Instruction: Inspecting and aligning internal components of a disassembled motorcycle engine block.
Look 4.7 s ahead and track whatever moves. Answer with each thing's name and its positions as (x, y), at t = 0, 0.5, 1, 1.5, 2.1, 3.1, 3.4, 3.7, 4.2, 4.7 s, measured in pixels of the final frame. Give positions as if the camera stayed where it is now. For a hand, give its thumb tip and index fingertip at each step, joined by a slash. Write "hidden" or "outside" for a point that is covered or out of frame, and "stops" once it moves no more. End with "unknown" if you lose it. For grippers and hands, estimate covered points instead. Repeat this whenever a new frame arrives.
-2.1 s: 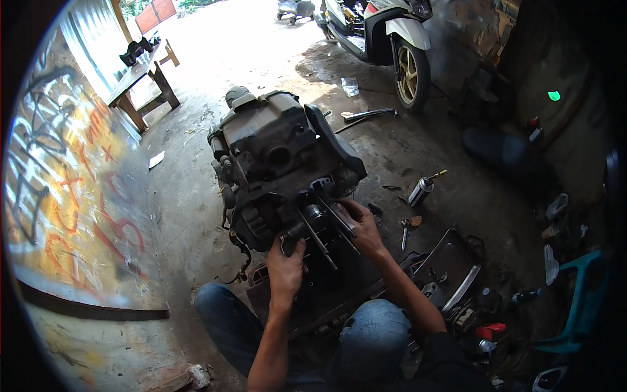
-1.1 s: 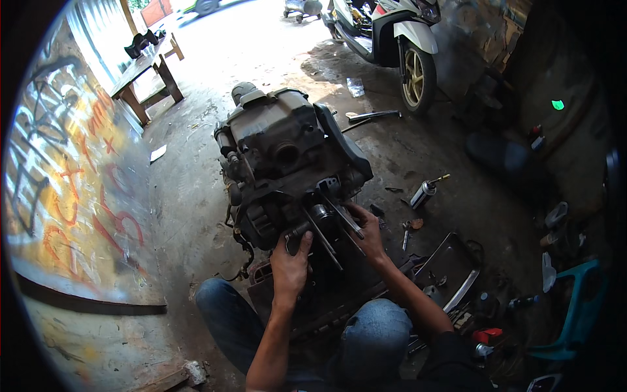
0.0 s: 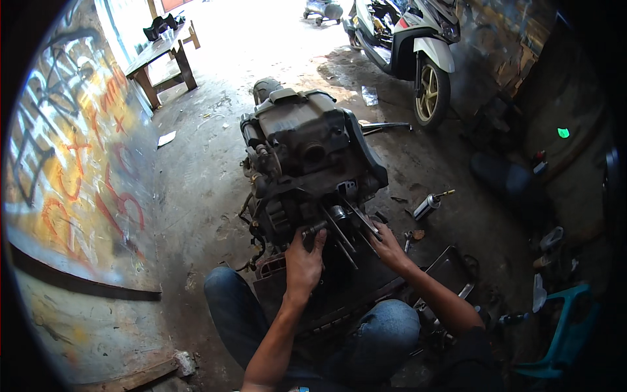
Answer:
left hand: (327, 231)/(317, 229) (326, 228)/(317, 226) (321, 231)/(317, 228) (308, 224)/(316, 230) (301, 220)/(308, 231) (331, 222)/(324, 228) (331, 223)/(321, 227) (333, 224)/(322, 228) (326, 224)/(318, 230) (322, 225)/(313, 232)
right hand: (365, 225)/(364, 228) (370, 204)/(381, 230) (370, 214)/(365, 220) (365, 214)/(361, 212) (353, 219)/(351, 210) (370, 220)/(375, 232) (366, 219)/(374, 234) (380, 215)/(377, 225) (360, 220)/(353, 225) (357, 216)/(342, 234)

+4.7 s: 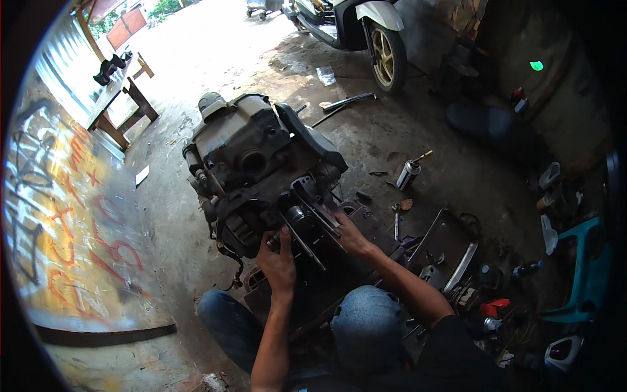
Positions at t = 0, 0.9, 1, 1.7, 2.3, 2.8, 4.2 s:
left hand: (287, 229)/(284, 236) (284, 230)/(283, 237) (286, 229)/(284, 235) (290, 228)/(286, 233) (289, 229)/(288, 236) (269, 240)/(274, 231) (266, 226)/(285, 246)
right hand: (324, 208)/(316, 229) (325, 206)/(320, 225) (327, 206)/(323, 219) (320, 210)/(317, 198) (321, 219)/(318, 201) (328, 217)/(323, 193) (320, 219)/(317, 195)

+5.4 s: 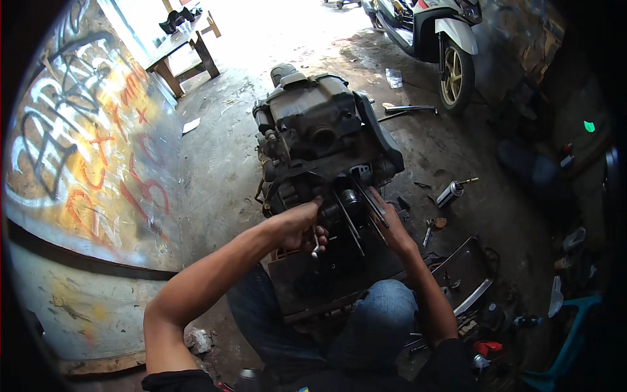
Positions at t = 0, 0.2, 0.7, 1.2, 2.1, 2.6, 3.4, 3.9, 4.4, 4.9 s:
small silver ring wrench: (316, 241) (315, 248) (315, 236) (314, 225) (320, 246) (319, 238) (319, 226) stops
left hand: (318, 195)/(328, 222) (324, 198)/(330, 228) (326, 227)/(323, 239) (327, 232)/(313, 226) (315, 230)/(326, 241) (314, 218)/(326, 226) (325, 229)/(316, 224) (318, 222)/(322, 233) (320, 221)/(318, 230) (324, 230)/(318, 226)

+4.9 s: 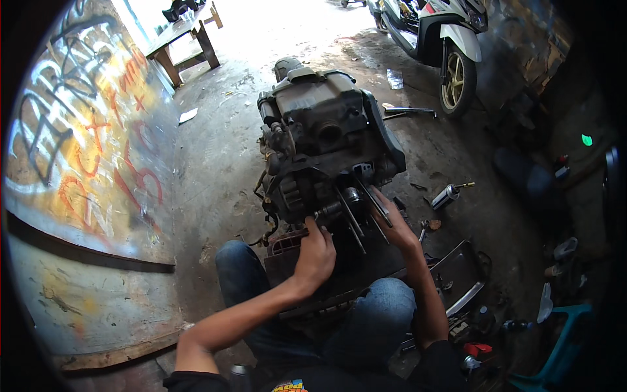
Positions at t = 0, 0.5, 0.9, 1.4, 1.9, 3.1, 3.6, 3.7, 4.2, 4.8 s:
small silver ring wrench: (317, 221) (311, 224) (313, 221) (315, 239) (306, 230) (317, 245) (328, 261) (334, 260) (310, 250) (303, 248)
left hand: (323, 227)/(316, 223) (315, 220)/(321, 223) (315, 220)/(322, 226) (323, 221)/(320, 235) (324, 221)/(314, 223) (320, 238)/(326, 240) (337, 259)/(328, 252) (338, 260)/(328, 252) (325, 229)/(333, 233) (326, 223)/(319, 235)
right hand: (365, 208)/(368, 186) (363, 208)/(366, 187) (366, 206)/(368, 186) (366, 204)/(366, 187) (368, 205)/(370, 185) (380, 216)/(385, 209) (398, 232)/(401, 222) (401, 239)/(404, 226) (376, 216)/(377, 209) (366, 208)/(368, 189)

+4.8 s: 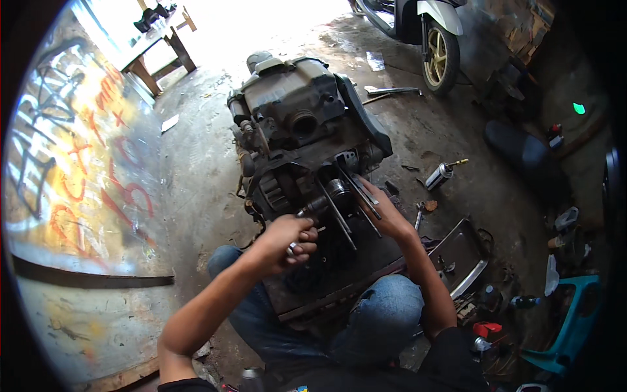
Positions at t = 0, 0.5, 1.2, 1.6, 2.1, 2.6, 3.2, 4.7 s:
small silver ring wrench: (292, 247) (287, 232) (304, 245) (304, 213) (300, 220) (306, 216) hidden hidden
left hand: (314, 218)/(306, 232) (298, 226)/(293, 221) (316, 217)/(316, 219) (312, 221)/(304, 214) (312, 218)/(314, 220) (320, 219)/(318, 216) (305, 219)/(289, 202) (292, 233)/(294, 228)

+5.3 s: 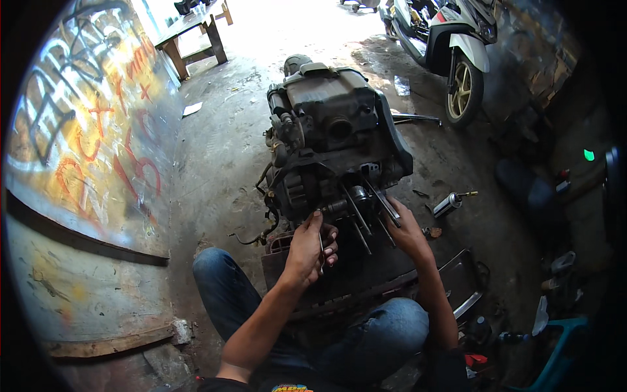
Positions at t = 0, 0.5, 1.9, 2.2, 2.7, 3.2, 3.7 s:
small silver ring wrench: (321, 245) (325, 234) (325, 224) (310, 227) (324, 221) (322, 220) (319, 219)
left hand: (316, 210)/(327, 220) (321, 209)/(336, 221) (330, 222)/(319, 207) (318, 224)/(308, 207) (328, 213)/(337, 218) (329, 221)/(319, 203) (320, 210)/(319, 201)

